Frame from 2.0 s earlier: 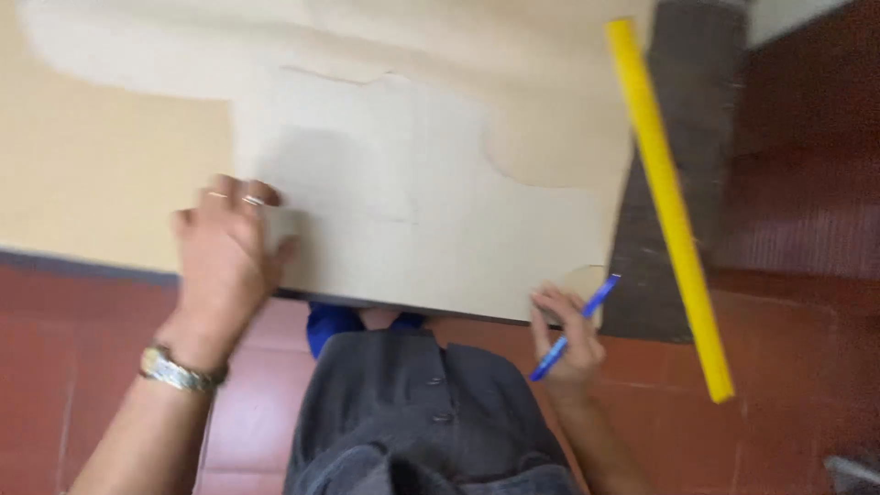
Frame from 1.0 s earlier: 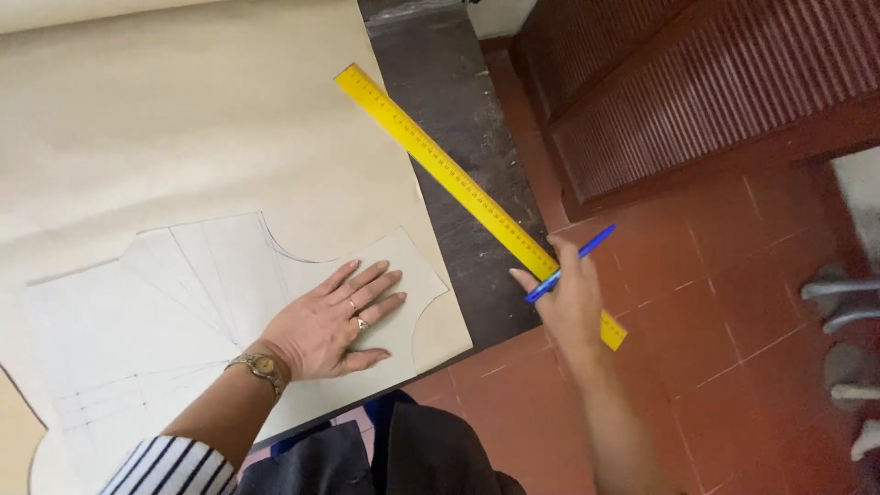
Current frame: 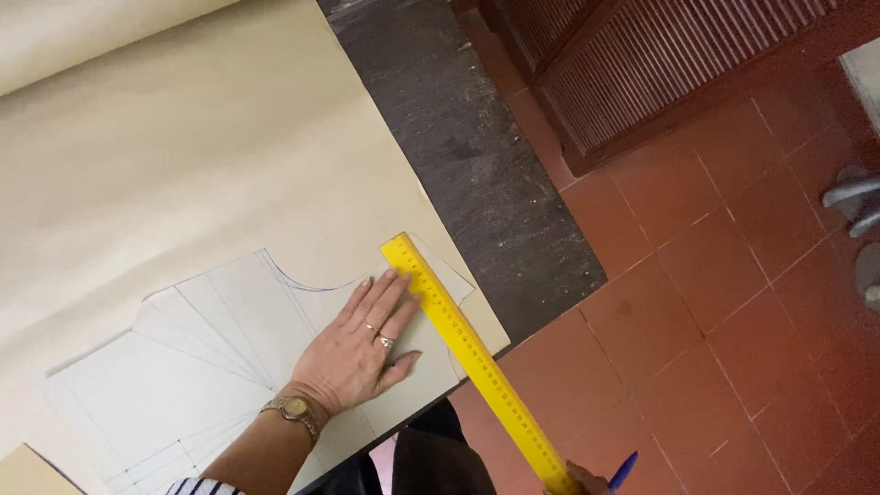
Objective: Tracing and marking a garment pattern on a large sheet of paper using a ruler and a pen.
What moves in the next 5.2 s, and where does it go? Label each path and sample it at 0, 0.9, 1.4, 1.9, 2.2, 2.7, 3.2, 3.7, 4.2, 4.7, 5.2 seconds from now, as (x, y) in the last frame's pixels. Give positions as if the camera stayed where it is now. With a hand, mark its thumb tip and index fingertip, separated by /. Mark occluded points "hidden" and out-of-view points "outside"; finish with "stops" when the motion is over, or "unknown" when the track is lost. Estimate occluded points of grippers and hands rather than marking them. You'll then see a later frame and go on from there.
long yellow ruler: hidden (502, 405) (491, 381) (488, 380) (487, 382) (485, 378) (488, 384) (487, 381) (486, 379) stops
blue ballpoint pen: hidden (588, 474) (523, 411) (523, 410) (522, 407) (519, 401) (532, 404) (527, 407) stops
left hand: (421, 356)/(419, 294) (414, 356)/(423, 300) (415, 352)/(425, 295) (415, 349)/(425, 296) (415, 351)/(424, 295) (413, 349)/(426, 293) (411, 350)/(427, 294) (411, 350)/(426, 294) (420, 375)/(425, 293) stops

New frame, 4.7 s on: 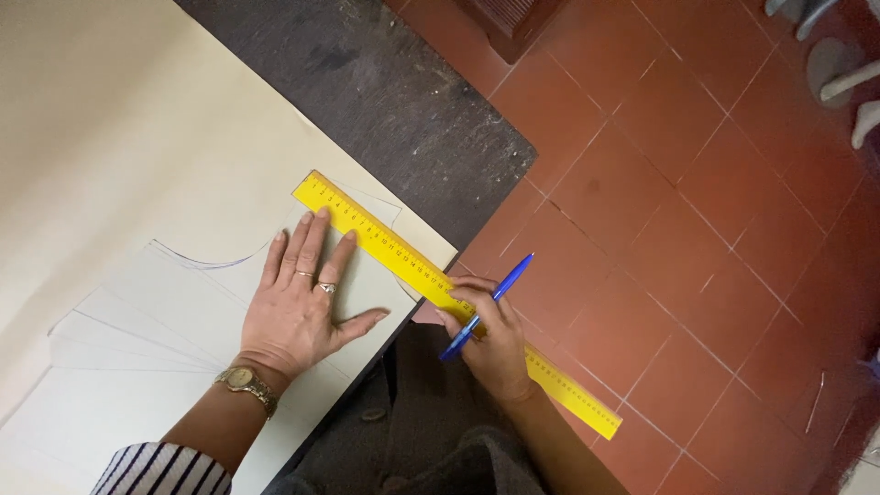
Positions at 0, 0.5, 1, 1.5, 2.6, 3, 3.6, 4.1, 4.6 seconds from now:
long yellow ruler: (444, 293) (443, 292) (444, 292) (445, 293) (443, 299) (444, 300) (440, 300) (450, 312) (465, 325)
blue ballpoint pen: (487, 307) (487, 306) (487, 303) (487, 303) (494, 307) (493, 309) (489, 306) (511, 309) hidden
right hand: (440, 315)/(451, 295) (439, 314)/(450, 297) (437, 310)/(450, 295) (438, 310)/(451, 297) (439, 318)/(454, 284) (440, 318)/(453, 288) (436, 320)/(448, 286) (483, 298)/(468, 317) (437, 319)/(432, 301)

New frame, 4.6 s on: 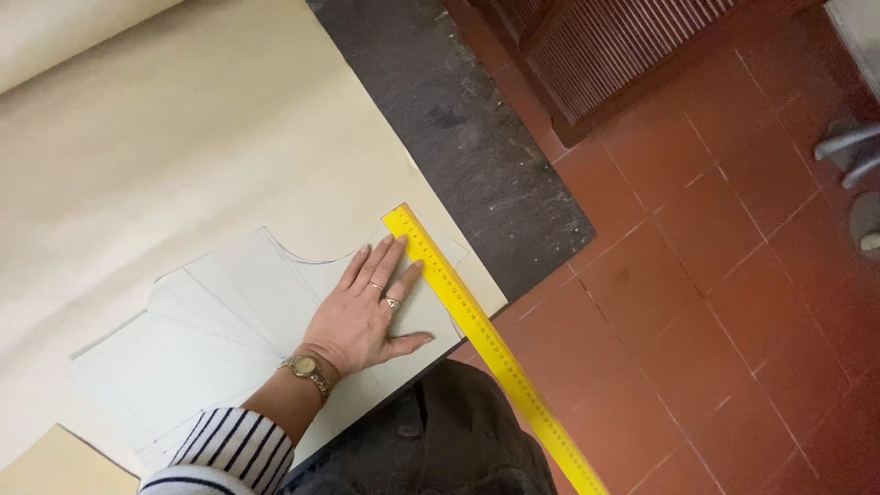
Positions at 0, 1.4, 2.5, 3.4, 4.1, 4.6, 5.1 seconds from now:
long yellow ruler: (505, 367) (483, 356) stops
left hand: (432, 339)/(424, 264) (343, 346)/(316, 283) (325, 343)/(317, 289) stops
right hand: (495, 352)/(493, 335) (399, 295)/(394, 266) stops

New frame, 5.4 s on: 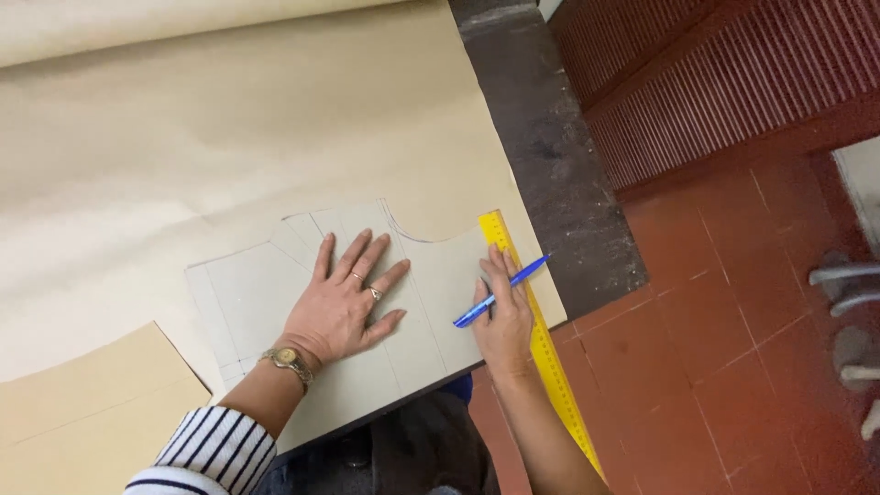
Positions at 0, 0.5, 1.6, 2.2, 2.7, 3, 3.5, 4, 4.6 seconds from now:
blue ballpoint pen: (502, 290) (499, 293) (500, 292) (498, 291) (501, 292) (501, 292) (505, 296) (564, 393) (557, 398)
left hand: (402, 315)/(407, 265) (398, 317)/(404, 266) (399, 316)/(405, 266) (396, 316)/(402, 266) (401, 317)/(405, 271) (452, 308)/(471, 273) (472, 281)/(489, 245) (478, 280)/(486, 238) (446, 301)/(454, 278)
right hand: (477, 286)/(479, 266) (474, 288)/(475, 269) (475, 287)/(477, 268) (473, 288)/(474, 269) (474, 286)/(475, 269) (474, 287)/(476, 267) (481, 288)/(483, 272) (523, 397)/(535, 358) (514, 399)/(529, 360)

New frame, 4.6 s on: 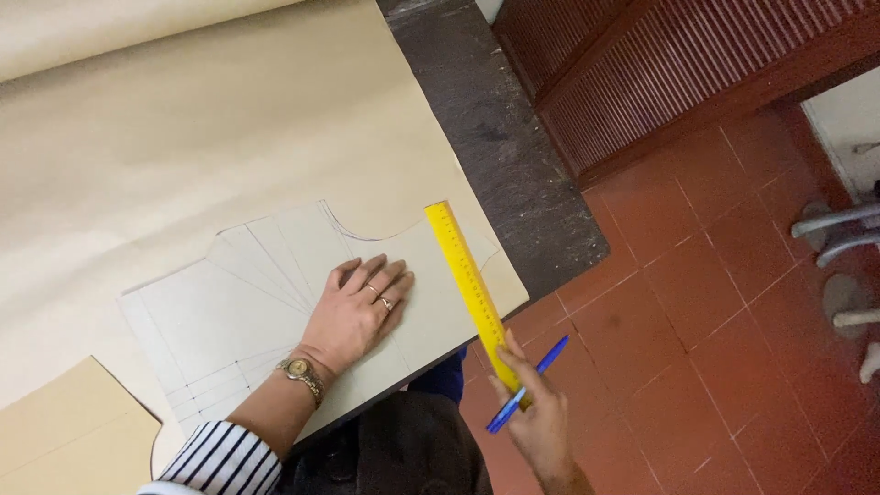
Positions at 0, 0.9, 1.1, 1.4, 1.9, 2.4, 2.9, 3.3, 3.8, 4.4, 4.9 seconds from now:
long yellow ruler: (498, 351) (463, 378) (462, 378) (460, 378) (457, 377) stops
blue ballpoint pen: (528, 384) (498, 408) (495, 406) (490, 399) (488, 401) (487, 405) stops
right hand: (486, 390)/(497, 349) (455, 412)/(465, 377) (451, 410)/(462, 374) (450, 405)/(457, 371) (449, 406)/(454, 375) (447, 409)/(453, 379) (437, 417)/(453, 375) (438, 421)/(454, 376) (442, 413)/(455, 375) stops

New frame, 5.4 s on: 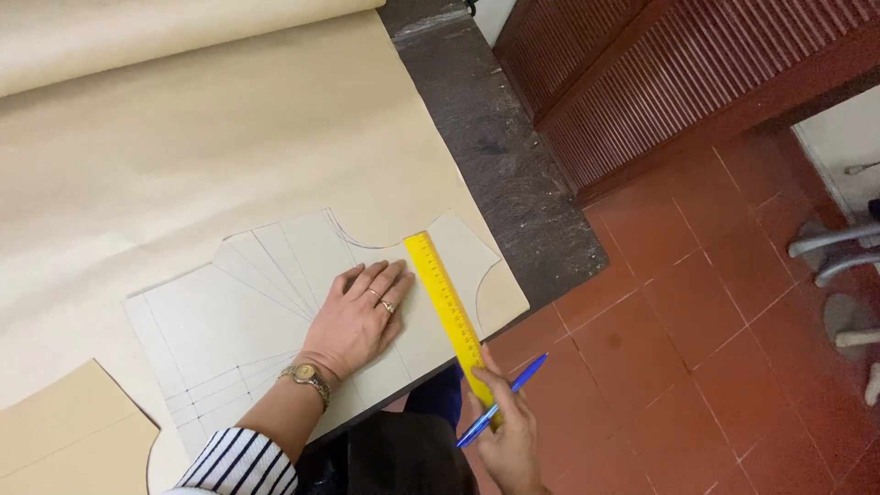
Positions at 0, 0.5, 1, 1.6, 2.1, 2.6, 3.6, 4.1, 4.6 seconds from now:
long yellow ruler: (476, 374) (503, 353) (503, 349) (503, 347) (504, 346) (507, 340) (502, 337) (508, 339) (511, 340)
blue ballpoint pen: (502, 400) (529, 373) (529, 367) (527, 363) (527, 366) (533, 373) (532, 373) (540, 372) (543, 377)
left hand: (403, 315)/(411, 274) (402, 313)/(413, 276) (403, 313)/(413, 275) (431, 273)/(410, 278) (438, 277)/(441, 255) (442, 286)/(463, 250) (443, 284)/(460, 247) (444, 280)/(462, 248) (443, 273)/(463, 246)
right hand: (465, 405)/(471, 368) (489, 384)/(498, 344) (493, 381)/(497, 336) (492, 378)/(495, 334) (493, 374)/(497, 336) (489, 376)/(501, 338) (489, 375)/(501, 341) (491, 366)/(515, 338) (497, 370)/(518, 345)

